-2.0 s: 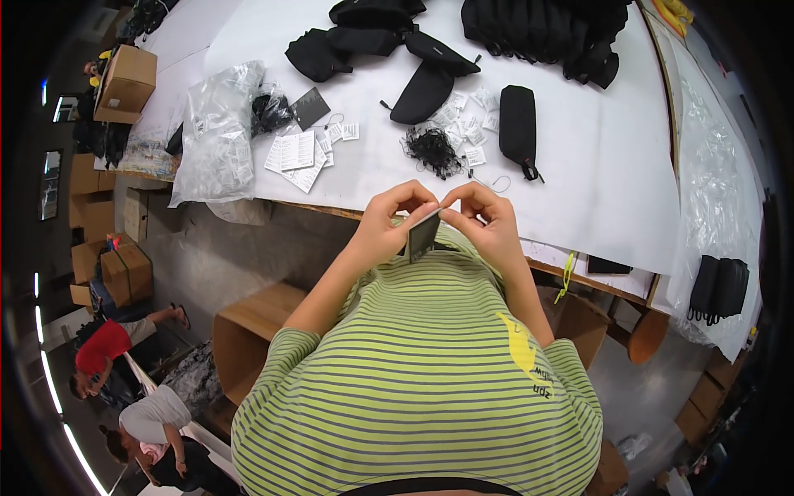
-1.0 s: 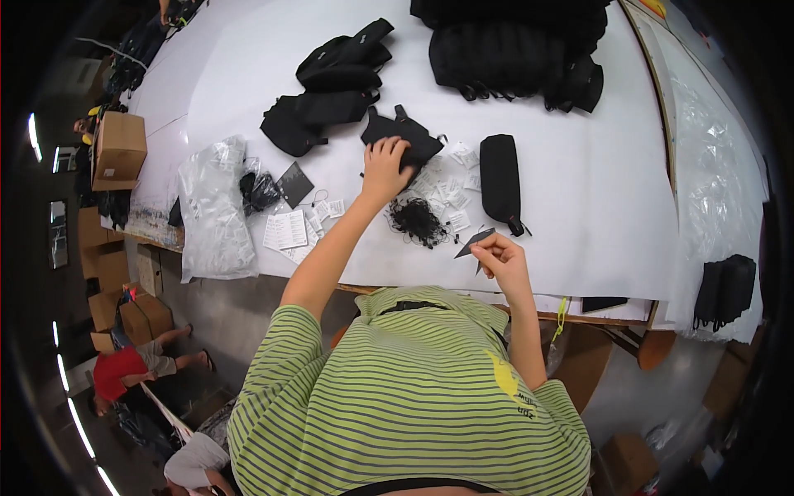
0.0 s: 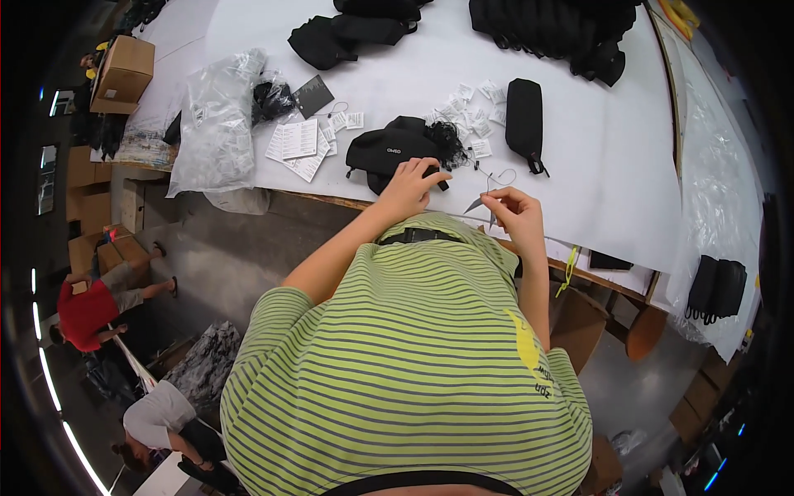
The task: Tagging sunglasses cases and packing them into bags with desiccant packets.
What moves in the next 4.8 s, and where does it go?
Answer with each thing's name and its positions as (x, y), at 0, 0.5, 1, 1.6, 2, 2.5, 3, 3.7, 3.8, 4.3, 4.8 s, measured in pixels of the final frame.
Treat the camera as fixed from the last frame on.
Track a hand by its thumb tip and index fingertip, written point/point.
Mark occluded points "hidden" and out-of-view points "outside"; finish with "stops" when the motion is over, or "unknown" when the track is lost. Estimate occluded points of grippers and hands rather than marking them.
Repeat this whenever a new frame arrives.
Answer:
black zip sunglasses case: (388, 151) (390, 159) (386, 159) (401, 163) (410, 175) (410, 175) (410, 174) (440, 179) (445, 181) (445, 186) (422, 182)
black and white hang tag: (483, 206) hidden hidden (450, 188) (450, 209) (450, 205) (449, 224) (464, 229) (466, 230) (475, 233) (489, 227)
left hand: (428, 186)/(442, 176) (412, 197)/(411, 189) (401, 189)/(401, 187) (427, 197)/(428, 198) (450, 211)/(448, 219) (446, 204)/(444, 212) (450, 213)/(446, 217) (425, 206)/(427, 187) (427, 205)/(430, 185) (425, 199)/(433, 188) (402, 193)/(398, 181)
right hand: (485, 199)/(484, 199) (438, 198)/(441, 195) (438, 193)/(441, 187) (471, 190)/(473, 182) (467, 199)/(464, 188) (460, 201)/(462, 187) (456, 209)/(455, 198) (470, 167)/(460, 168) (473, 168)/(462, 169) (470, 174)/(454, 178) (487, 197)/(472, 207)

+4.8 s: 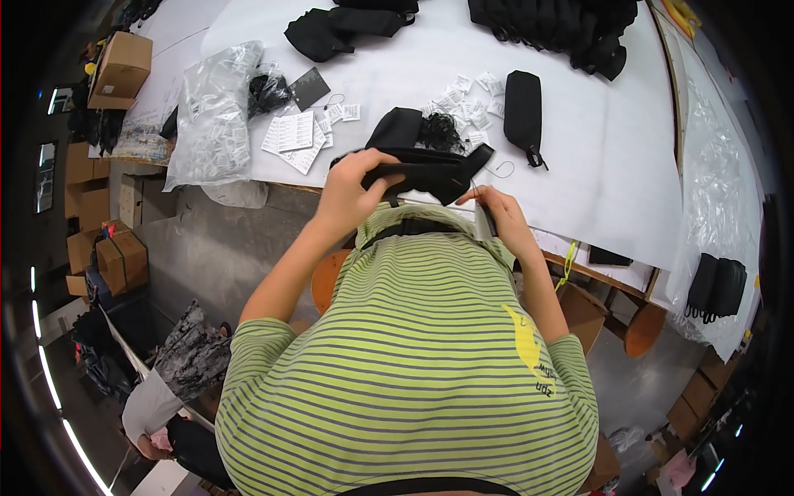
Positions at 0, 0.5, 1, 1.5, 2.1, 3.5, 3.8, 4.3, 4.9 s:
black zip sunglasses case: (416, 172) (398, 225) (409, 242) (482, 186) (491, 168) (492, 104) (505, 168) (477, 133) (479, 114)
black and white hang tag: (485, 219) (556, 191) (504, 127) hidden hidden hidden hidden hidden hidden
left hand: (396, 183)/(392, 172) (377, 239)/(385, 235) (392, 256)/(402, 244) (454, 190)/(456, 171) (452, 100)/(442, 87) (477, 98)/(476, 95) (493, 154)/(491, 147) (462, 114)/(469, 119) (442, 94)/(457, 100)
right hand: (484, 189)/(468, 198) (555, 194)/(550, 183) (517, 113)/(498, 120) (467, 168)/(479, 171) (501, 215)/(523, 217) (508, 155)/(516, 155) (552, 133)/(559, 115) (515, 180)/(519, 173) (498, 164)/(513, 113)

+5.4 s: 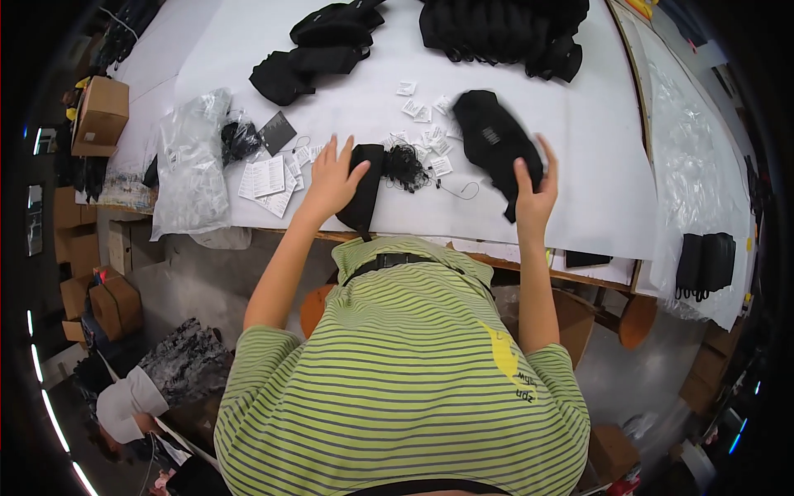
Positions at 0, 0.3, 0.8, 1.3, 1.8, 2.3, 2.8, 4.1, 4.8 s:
black and white hang tag: (269, 176) (269, 176) (269, 176) (272, 176) (272, 175) (384, 192) (394, 213) (437, 182) (402, 224)
black tag string loop: (464, 190) (464, 190) (460, 194) (464, 169) (460, 212) (419, 184) (419, 193) (445, 203) (382, 212)
left hand: (372, 169)/(360, 139) (365, 194)/(339, 168) (288, 182)/(264, 175) (276, 185)/(254, 183) (269, 180)/(254, 180) (400, 196)/(391, 183) (407, 209)/(401, 202) (360, 231)/(371, 222) (371, 213)/(370, 210)
right hand: (511, 163)/(530, 138) (487, 165)/(499, 139) (471, 190)/(474, 183) (479, 166)/(481, 170) (475, 183)/(472, 184) (423, 190)/(429, 187) (425, 197)/(430, 194) (442, 191)/(440, 194) (391, 216)/(391, 212)

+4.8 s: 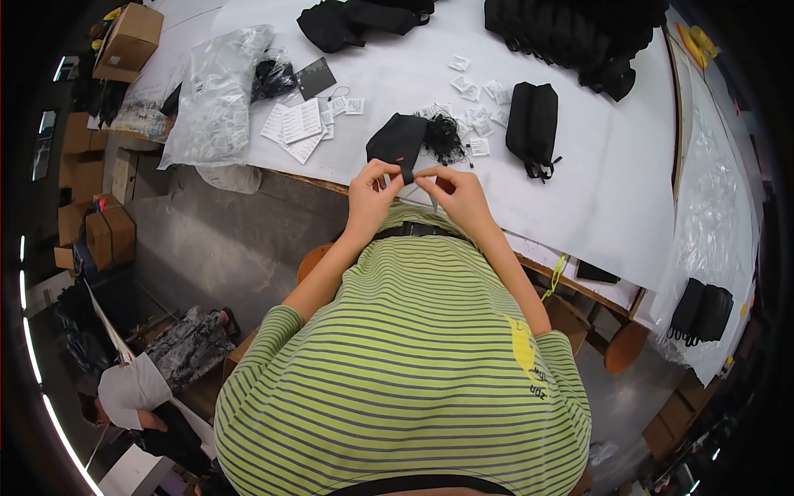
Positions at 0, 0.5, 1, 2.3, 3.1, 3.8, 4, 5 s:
black zip sunglasses case: (396, 144) (403, 137) (417, 145) (450, 178) (440, 195) (437, 195) (437, 197) (444, 193)
black and white hang tag: (433, 193) (442, 160) (454, 167) (484, 163) stops
black tag string loop: (414, 177) (444, 173) (456, 182) (501, 195) hidden hidden hidden hidden
left hand: (402, 176)/(402, 174) (425, 172)/(424, 175) (450, 192)/(447, 195) (427, 167)/(449, 151) (419, 198)/(420, 187) stops
right hand: (423, 184)/(423, 180) (464, 174)/(465, 168) (462, 173)/(466, 164) (606, 269)/(608, 271) (596, 258)/(601, 283) (594, 266)/(612, 289) (593, 269)/(607, 297) (597, 270)/(613, 300)

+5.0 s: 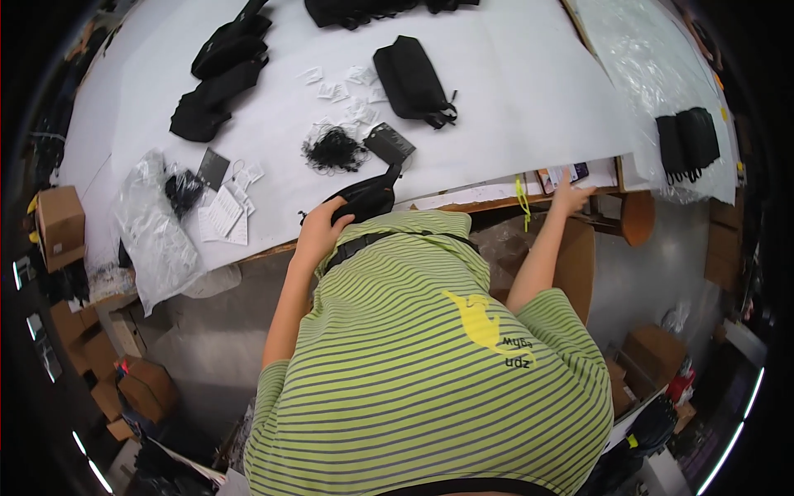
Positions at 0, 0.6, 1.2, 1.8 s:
black zip sunglasses case: (361, 200) (356, 226) (321, 236) (351, 265)
black and white hang tag: (388, 144) (435, 215) (469, 192) (391, 133)
left hand: (350, 216)/(342, 205) (330, 244)/(333, 222) (301, 251)/(293, 240) (343, 302)/(336, 285)
right hand: (561, 167)/(594, 184) (403, 215)/(388, 191) (458, 188)/(433, 142) (404, 130)/(378, 142)

